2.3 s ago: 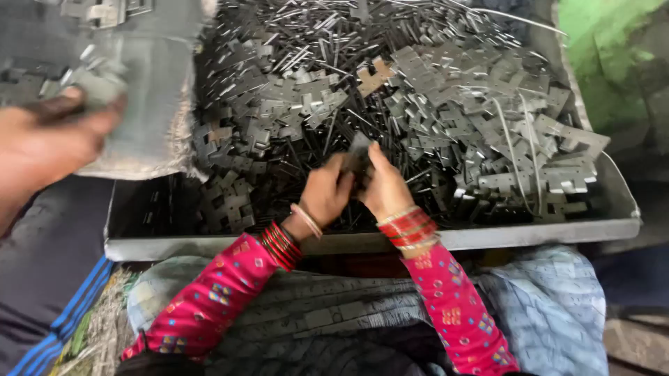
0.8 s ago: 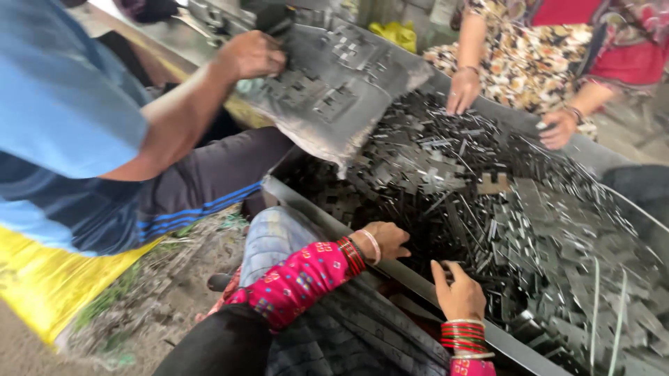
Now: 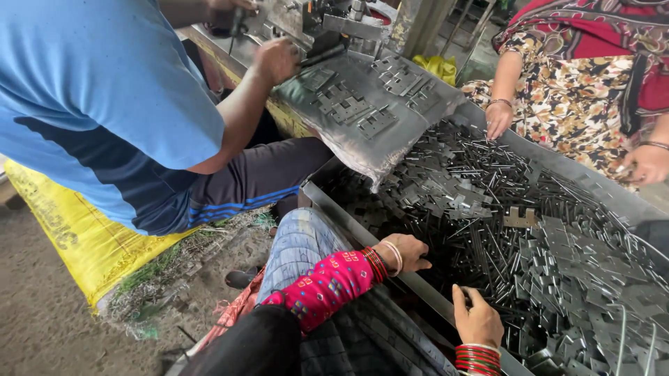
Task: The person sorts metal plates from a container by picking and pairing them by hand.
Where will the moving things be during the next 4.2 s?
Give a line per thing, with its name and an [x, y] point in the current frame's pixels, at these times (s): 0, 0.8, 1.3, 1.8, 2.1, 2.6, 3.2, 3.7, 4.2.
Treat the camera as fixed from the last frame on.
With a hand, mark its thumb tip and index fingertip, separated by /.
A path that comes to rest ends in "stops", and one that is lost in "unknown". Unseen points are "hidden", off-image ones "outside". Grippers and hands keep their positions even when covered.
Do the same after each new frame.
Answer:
left hand: [429, 267]/[417, 260] [428, 266]/[418, 256] [426, 262]/[417, 252] [426, 261]/[415, 251] [425, 259]/[413, 251] [421, 258]/[406, 252] [404, 265]/[403, 258] [401, 263]/[401, 258] [397, 265]/[397, 259]

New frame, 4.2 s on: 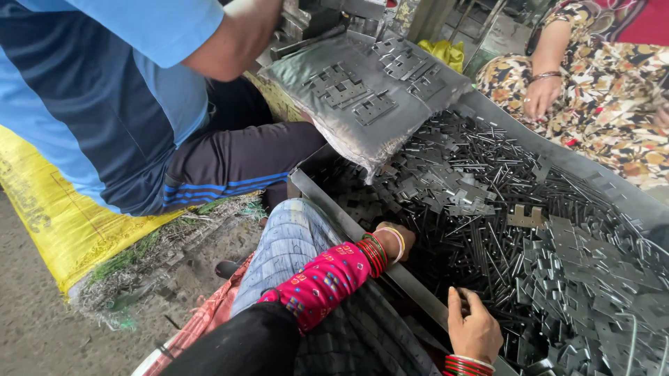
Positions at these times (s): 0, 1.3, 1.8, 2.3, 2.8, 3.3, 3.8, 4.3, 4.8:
left hand: [396, 256]/[396, 250] [400, 253]/[398, 251] [399, 252]/[399, 250] [400, 251]/[399, 249] [402, 251]/[400, 248] [404, 251]/[402, 248] [404, 251]/[402, 249] [415, 256]/[406, 247] [437, 245]/[434, 238]

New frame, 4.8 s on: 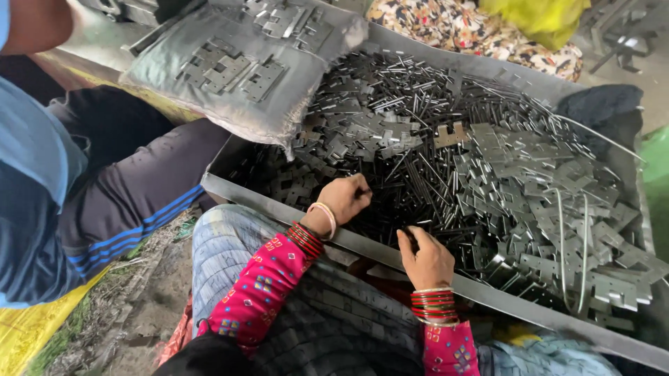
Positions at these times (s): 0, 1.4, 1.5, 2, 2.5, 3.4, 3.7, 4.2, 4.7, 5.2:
U-shaped metal wire tool: [572, 251] [598, 229] [599, 231] [441, 146] [413, 139] [361, 125] [341, 133] [309, 146] [365, 143] [324, 144]
left hand: [368, 199]/[364, 192] [374, 199]/[373, 194] [377, 199]/[375, 194] [383, 207]/[372, 208] [380, 223]/[375, 224] [383, 221]/[370, 218] [382, 229]/[369, 233] [389, 230]/[378, 227] [397, 231]/[385, 230] [398, 238]/[386, 236]
right hand: [400, 232]/[409, 229] [551, 260]/[595, 266] [559, 256]/[596, 268] [450, 198]/[462, 184] [320, 141]/[325, 121] [419, 187]/[416, 150] [319, 185]/[316, 181] [374, 195]/[351, 166] [420, 204]/[410, 165] [374, 188]/[351, 161]

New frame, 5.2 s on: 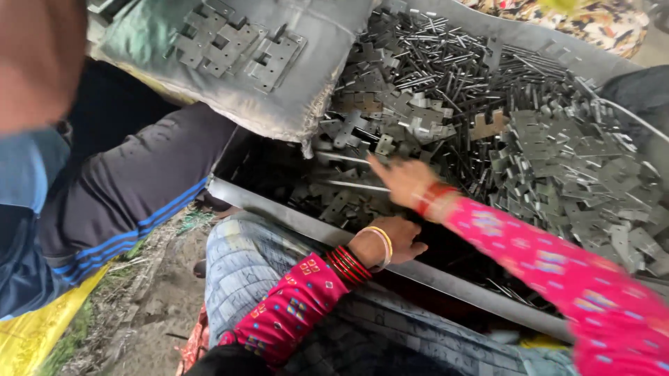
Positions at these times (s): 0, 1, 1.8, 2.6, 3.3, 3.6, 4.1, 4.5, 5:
U-shaped metal wire tool: [352, 172] [420, 201] [552, 233] [501, 178] [570, 258] [544, 207] [556, 210] [575, 279] [575, 279]
left hand: [424, 249]/[410, 242] [417, 209]/[412, 214] [536, 235]/[582, 211] [455, 174]/[520, 155] [553, 226]/[610, 249] [518, 175]/[581, 198] [539, 224]/[546, 186] [538, 227]/[534, 204] [412, 202]/[416, 187]
right hand: [397, 186]/[370, 154] [439, 208]/[424, 218] [438, 254]/[453, 244] [460, 253]/[478, 265] [459, 252]/[475, 241] [452, 251]/[467, 262] [451, 250]/[467, 260] [447, 250]/[460, 254] [476, 227]/[496, 227]

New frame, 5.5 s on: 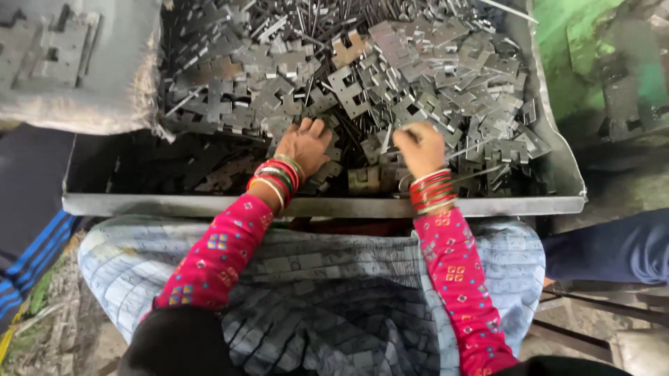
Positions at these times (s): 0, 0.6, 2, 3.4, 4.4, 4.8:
notched metal hinge plate: hidden [305, 117] [288, 139] hidden [61, 27] [61, 27]
notched metal hinge plate: hidden hidden [362, 112] hidden [79, 30] [79, 30]
notched metal hinge plate: hidden hidden hidden hidden [410, 149] [344, 128]
left hand: [326, 160]/[324, 138] [296, 119]/[293, 115] [282, 124]/[287, 122] [73, 10]/outside [318, 175]/[320, 157] [322, 148]/[318, 138]
right hand: [398, 134]/[400, 131] [360, 167]/[363, 145] [357, 129]/[360, 118] [363, 158]/[374, 141] [411, 113]/[403, 118] [350, 139]/[359, 131]

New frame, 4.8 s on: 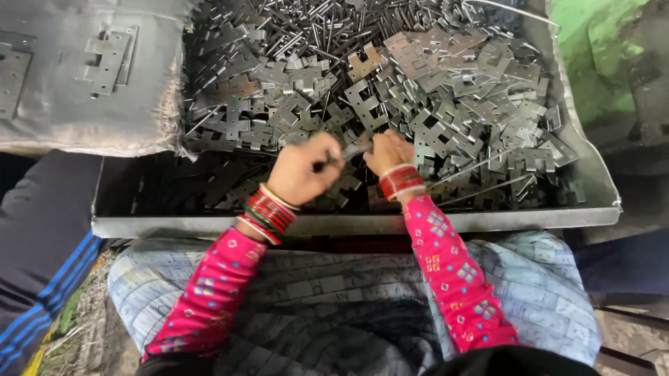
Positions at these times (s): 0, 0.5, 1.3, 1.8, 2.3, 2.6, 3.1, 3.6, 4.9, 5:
notched metal hinge plate: [361, 146] [455, 145] [257, 100] [113, 68] [113, 68] [113, 68] [113, 68] hidden hidden hidden
notched metal hinge plate: [337, 157] [326, 128] [200, 96] [95, 70] [95, 70] [95, 70] [95, 70] hidden hidden hidden
notched metal hinge plate: hidden hidden hidden [466, 121] [387, 144] [374, 151] [414, 167] hidden hidden hidden
notched metal hinge plate: hidden hidden hidden hidden hidden [340, 173] [333, 125] [237, 51] hidden hidden
notched metal hinge plate: hidden hidden hidden hidden hidden hidden hidden hidden [403, 153] [416, 149]
left hand: [339, 166]/[335, 156] [318, 123]/[323, 117] [81, 82]/[76, 62] [327, 154]/[321, 143] [326, 181]/[334, 166] [340, 181]/[330, 174] [328, 135]/[332, 126] [227, 89]/[226, 75] [334, 147]/[337, 129] [324, 140]/[327, 123]
right hand: [367, 155]/[376, 147] [480, 124]/[463, 133] [431, 149]/[459, 135] [459, 133]/[468, 133] [390, 155]/[390, 146] [372, 163]/[379, 152] [420, 143]/[408, 141] [407, 139]/[431, 130] [400, 164]/[409, 157] [407, 148]/[416, 145]

